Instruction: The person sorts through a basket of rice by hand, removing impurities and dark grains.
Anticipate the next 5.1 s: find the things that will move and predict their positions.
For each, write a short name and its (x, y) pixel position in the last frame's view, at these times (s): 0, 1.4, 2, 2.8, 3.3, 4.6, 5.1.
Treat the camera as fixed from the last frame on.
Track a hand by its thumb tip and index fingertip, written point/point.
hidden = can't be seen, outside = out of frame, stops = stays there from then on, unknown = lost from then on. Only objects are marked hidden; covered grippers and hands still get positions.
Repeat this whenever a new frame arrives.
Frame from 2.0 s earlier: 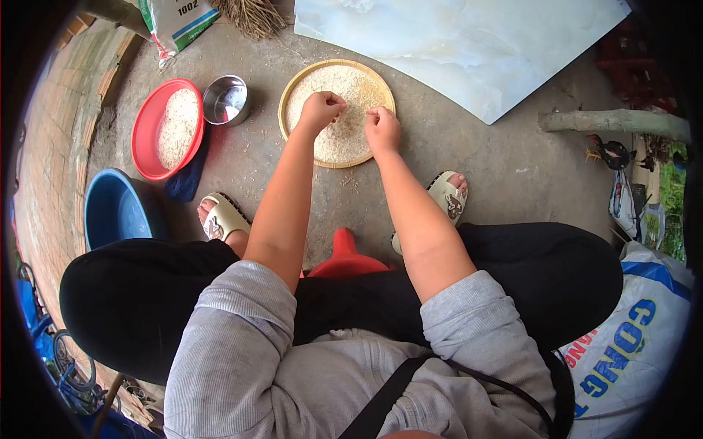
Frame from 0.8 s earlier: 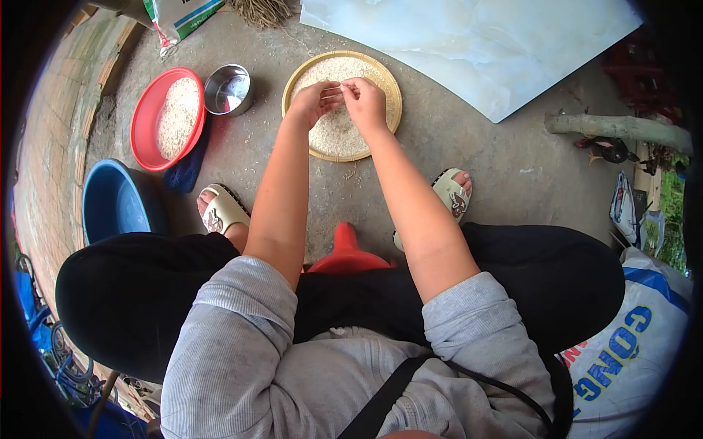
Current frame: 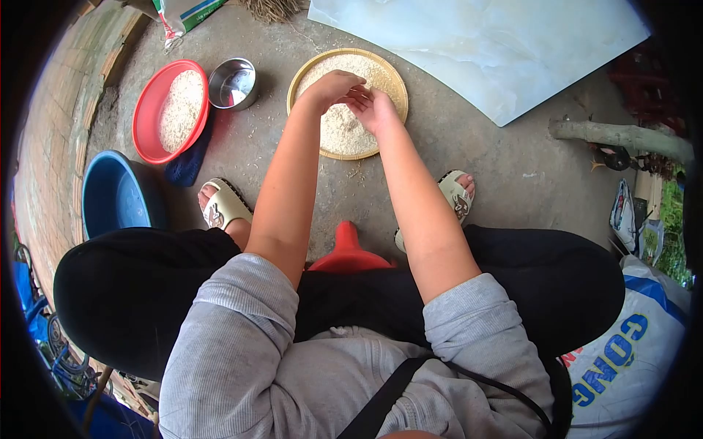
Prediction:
left hand: (363, 80)/(367, 86) (327, 79)/(325, 88) (321, 81)/(317, 90) (325, 80)/(320, 88) (353, 89)/(352, 89) (332, 80)/(334, 76) (332, 80)/(334, 77)
right hand: (368, 87)/(355, 88) (361, 76)/(358, 76) (360, 80)/(359, 78) (366, 83)/(369, 81) (379, 81)/(382, 82) (371, 77)/(371, 77) (369, 80)/(375, 74)

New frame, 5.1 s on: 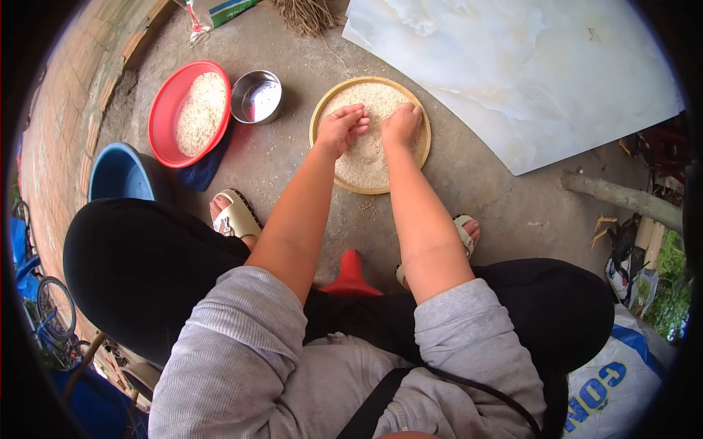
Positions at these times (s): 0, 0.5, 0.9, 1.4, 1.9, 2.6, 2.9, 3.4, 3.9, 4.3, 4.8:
left hand: (359, 111)/(361, 108) (361, 112)/(361, 108) (362, 109)/(362, 106) (383, 95)/(383, 90) (340, 124)/(340, 121) (372, 140)/(372, 138) (363, 120)/(361, 126) (249, 87)/(245, 83) (365, 139)/(366, 135) (366, 133)/(365, 130) (363, 114)/(360, 113)
right hand: (395, 115)/(403, 110) (393, 119)/(399, 116) (397, 116)/(400, 112) (375, 105)/(371, 99) (401, 128)/(400, 119) (402, 140)/(402, 134) (392, 133)/(392, 129) (383, 126)/(384, 123) (397, 140)/(401, 138) (383, 135)/(388, 134) (408, 126)/(410, 132)

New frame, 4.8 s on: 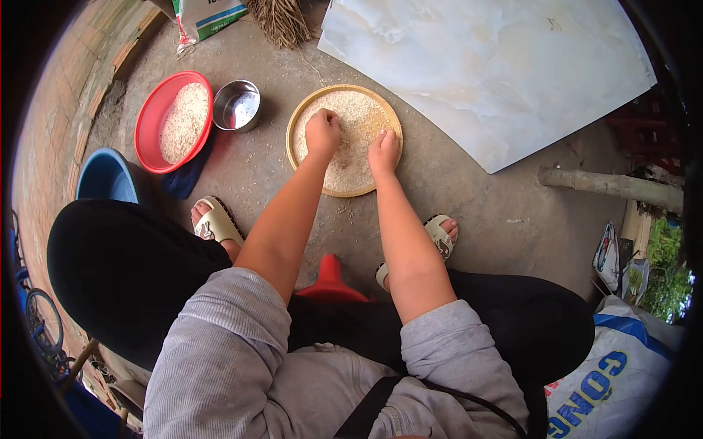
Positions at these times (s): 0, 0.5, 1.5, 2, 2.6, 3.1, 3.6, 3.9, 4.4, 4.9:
left hand: (337, 119)/(334, 119) (339, 117)/(338, 116) (360, 140)/(358, 137) (336, 109)/(334, 108) (325, 117)/(331, 126) (293, 98)/(303, 104) (218, 103)/(218, 92) (209, 107)/(216, 99) (234, 97)/(238, 96) (329, 144)/(330, 141)
right hand: (380, 129)/(382, 135) (380, 130)/(381, 142) (387, 129)/(381, 132) (371, 151)/(375, 149) (364, 152)/(367, 149) (360, 103)/(361, 109) (237, 91)/(241, 96) (235, 98)/(232, 91) (294, 75)/(293, 72) (376, 133)/(377, 132)

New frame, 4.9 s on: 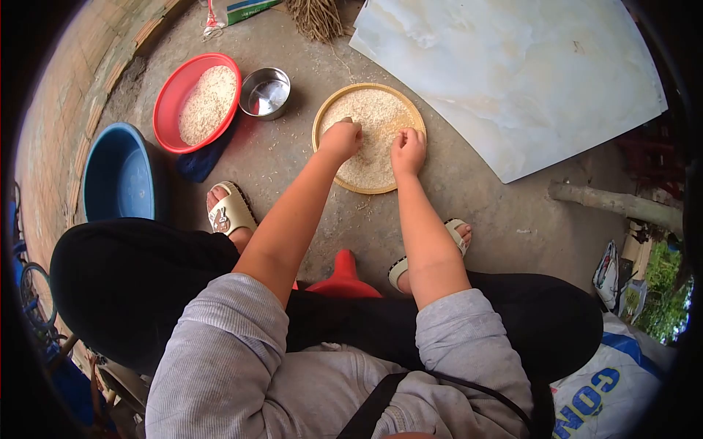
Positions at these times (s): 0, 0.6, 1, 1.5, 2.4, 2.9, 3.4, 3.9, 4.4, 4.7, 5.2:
small steel bowl: (265, 93) (265, 93) (265, 93) (265, 93) (265, 93) (265, 93) (265, 93) (264, 92) (297, 85) stops
left hand: (356, 139)/(356, 138) (373, 110)/(377, 107) (379, 114)/(382, 107) (370, 108)/(370, 104) (372, 128)/(374, 120) (363, 115)/(355, 113) (282, 79)/(276, 92) (253, 101)/(252, 113) (291, 102)/(283, 97) (330, 112)/(324, 111) (377, 131)/(370, 131)
right hand: (402, 133)/(403, 133) (392, 130)/(387, 126) (399, 132)/(393, 127) (378, 118)/(380, 114) (378, 130)/(376, 130) (385, 127)/(385, 127) (328, 94)/(326, 88) (314, 85)/(306, 83) (414, 131)/(413, 126) (393, 143)/(393, 138) (389, 151)/(389, 145)

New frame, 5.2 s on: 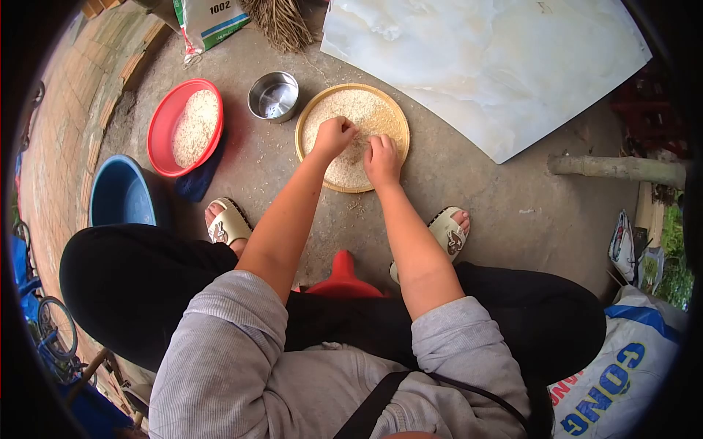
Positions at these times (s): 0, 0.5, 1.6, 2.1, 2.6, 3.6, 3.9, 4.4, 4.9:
round woven basket of rice: (353, 138) (353, 138) (353, 138) (353, 138) (356, 137) (370, 15) (396, 23) (349, 29) (375, 37)
left hand: (356, 129)/(350, 130) (340, 116)/(342, 118) (336, 121)/(336, 120) (263, 90)/(268, 86) (307, 131)/(295, 132) outside outside outside outside
right hand: (370, 147)/(370, 141) (370, 144)/(372, 143) (382, 139)/(383, 134) (282, 83)/(288, 73) (403, 130)/(414, 128) outside/(494, 14) (504, 2)/(484, 15) (481, 20)/(462, 37) (482, 9)/(466, 29)

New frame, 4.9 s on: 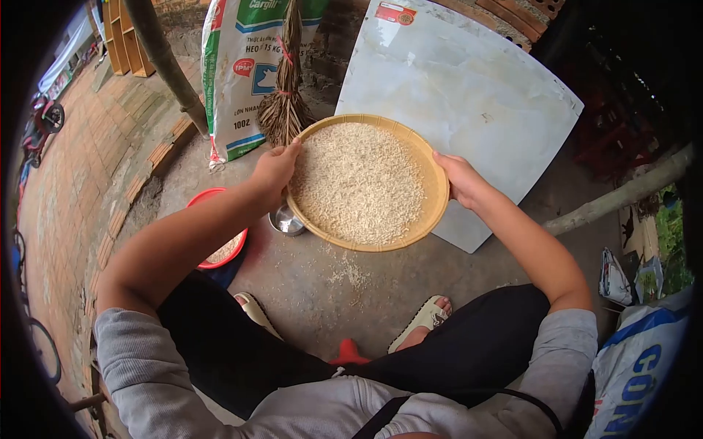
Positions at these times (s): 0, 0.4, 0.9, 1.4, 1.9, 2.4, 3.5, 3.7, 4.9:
round woven basket of rice: (367, 182) (371, 184) (364, 183) (348, 181) (383, 190) (373, 184) (388, 185) (366, 180) (389, 183)
left hand: (296, 137)/(305, 151) (303, 145)/(306, 163) (294, 134)/(306, 148) (286, 135)/(294, 145) (311, 149)/(317, 164) (307, 135)/(313, 149) (314, 142)/(317, 156) (299, 138)/(304, 150) (327, 148)/(325, 164)
right hand: (432, 154)/(423, 170) (432, 157)/(419, 169) (433, 158)/(420, 169) (421, 166)/(414, 182) (439, 164)/(425, 175) (448, 162)/(432, 170) (449, 156)/(434, 164) (440, 157)/(426, 171) (448, 159)/(436, 168)

